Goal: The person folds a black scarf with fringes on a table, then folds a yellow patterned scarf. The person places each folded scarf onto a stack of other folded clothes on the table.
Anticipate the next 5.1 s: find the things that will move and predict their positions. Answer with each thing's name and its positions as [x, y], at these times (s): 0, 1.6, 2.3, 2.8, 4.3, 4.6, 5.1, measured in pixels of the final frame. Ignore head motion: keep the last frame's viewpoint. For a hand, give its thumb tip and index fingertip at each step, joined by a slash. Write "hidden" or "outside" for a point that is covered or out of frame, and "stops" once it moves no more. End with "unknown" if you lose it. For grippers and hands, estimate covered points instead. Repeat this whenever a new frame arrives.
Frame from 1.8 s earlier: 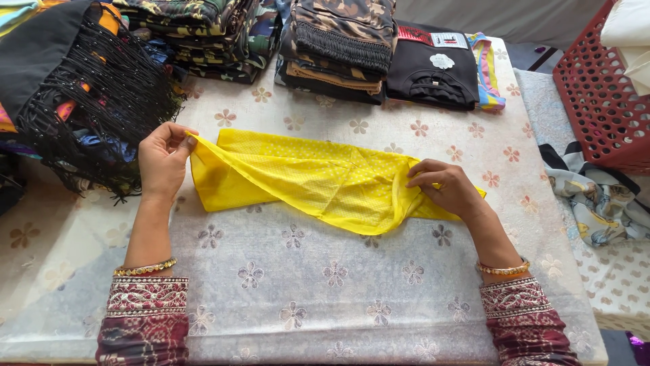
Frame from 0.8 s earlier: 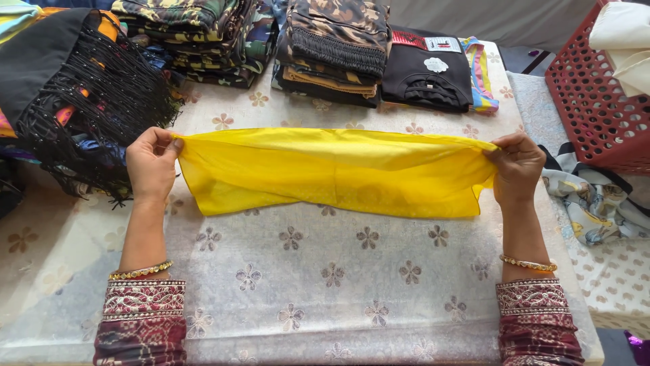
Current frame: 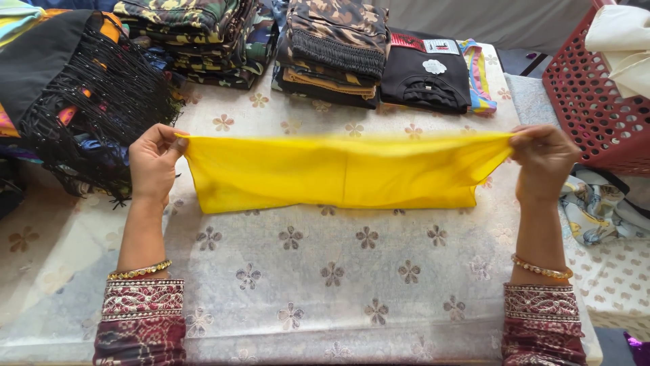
yellow dotted scarf: [343, 173] [401, 362] [350, 189] [351, 187] [354, 196] stops
left hand: [188, 136]/[187, 135] [113, 287]/[97, 289] [226, 132]/[224, 132] [225, 129]/[224, 133] [204, 198]/[206, 196] [203, 201]/[206, 203] [202, 196]/[209, 191]

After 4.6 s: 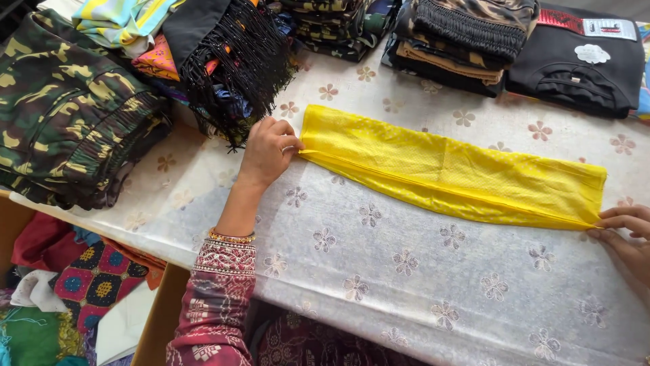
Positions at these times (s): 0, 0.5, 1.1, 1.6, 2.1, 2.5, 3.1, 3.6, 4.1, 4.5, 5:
yellow dotted scarf: [443, 177] [441, 176] [441, 165] [440, 166] [442, 162] [478, 179] [439, 166] [443, 155] [448, 149] [447, 150] [452, 159]
left hand: [298, 146]/[299, 148] [297, 142]/[303, 139] [302, 149]/[303, 148] [302, 139]/[303, 139] [289, 132]/[296, 132] [265, 120]/[268, 116] [311, 109]/[307, 111] [322, 101]/[313, 102] [427, 171]/[439, 143] [371, 126]/[374, 97] [441, 186]/[456, 154]
right hand: [595, 233]/[600, 230] [594, 227]/[599, 226] [595, 229]/[598, 226] [593, 225]/[599, 222] [611, 219]/[614, 219] outside [605, 159]/[611, 154] [603, 148]/[609, 145] [465, 177]/[469, 144] [541, 157]/[552, 128] [557, 161]/[584, 136]

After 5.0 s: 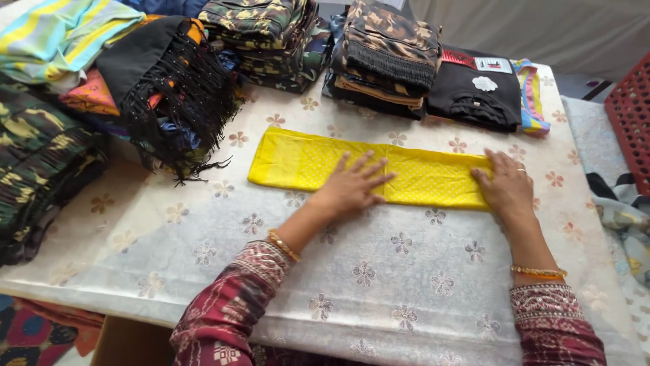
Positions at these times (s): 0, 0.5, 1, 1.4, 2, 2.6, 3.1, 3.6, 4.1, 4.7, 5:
yellow dotted scarf: [391, 174] [378, 171] [367, 171] [343, 163] [339, 161] [330, 161] [338, 163] [378, 168] [387, 168] [394, 169] [395, 169]
left hand: [385, 199]/[393, 169] [385, 209]/[393, 176] [378, 181]/[384, 157] [355, 159]/[345, 123] [332, 158]/[329, 116] [281, 148]/[248, 131] [289, 140]/[281, 138] [380, 140]/[369, 122] [379, 145]/[380, 141] [413, 192]/[418, 160] [413, 197]/[417, 165]
right hand: [472, 169]/[488, 147] [482, 182]/[505, 172] [434, 162]/[444, 150] [371, 156]/[376, 139] [356, 180]/[353, 168] [329, 196]/[325, 162] [331, 193]/[326, 160] [399, 138]/[392, 131] [399, 158]/[400, 134] [424, 168]/[421, 145] [425, 169]/[430, 136]

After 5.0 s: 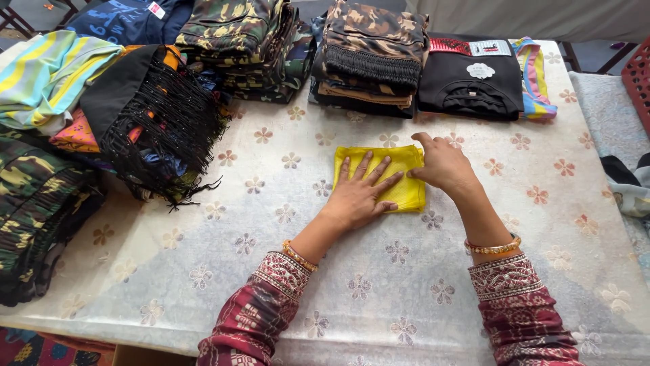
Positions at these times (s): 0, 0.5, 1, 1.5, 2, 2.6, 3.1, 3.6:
yellow dotted scarf: [380, 179] [384, 179] [395, 174] [383, 193] [351, 205] [171, 244] [145, 235] [154, 235]
left hand: [399, 207]/[402, 173] [373, 174]/[375, 157] [378, 184]/[381, 165] [395, 189]/[367, 117] [336, 218]/[349, 186] [130, 244]/[128, 218] [102, 250]/[98, 234] [164, 213]/[135, 204]
right hand: [412, 176]/[413, 140] [408, 177]/[409, 137] [423, 153]/[421, 122] [389, 178]/[374, 138] [359, 191]/[349, 159] [231, 238]/[205, 207] [254, 224]/[234, 198] [254, 228]/[234, 210]

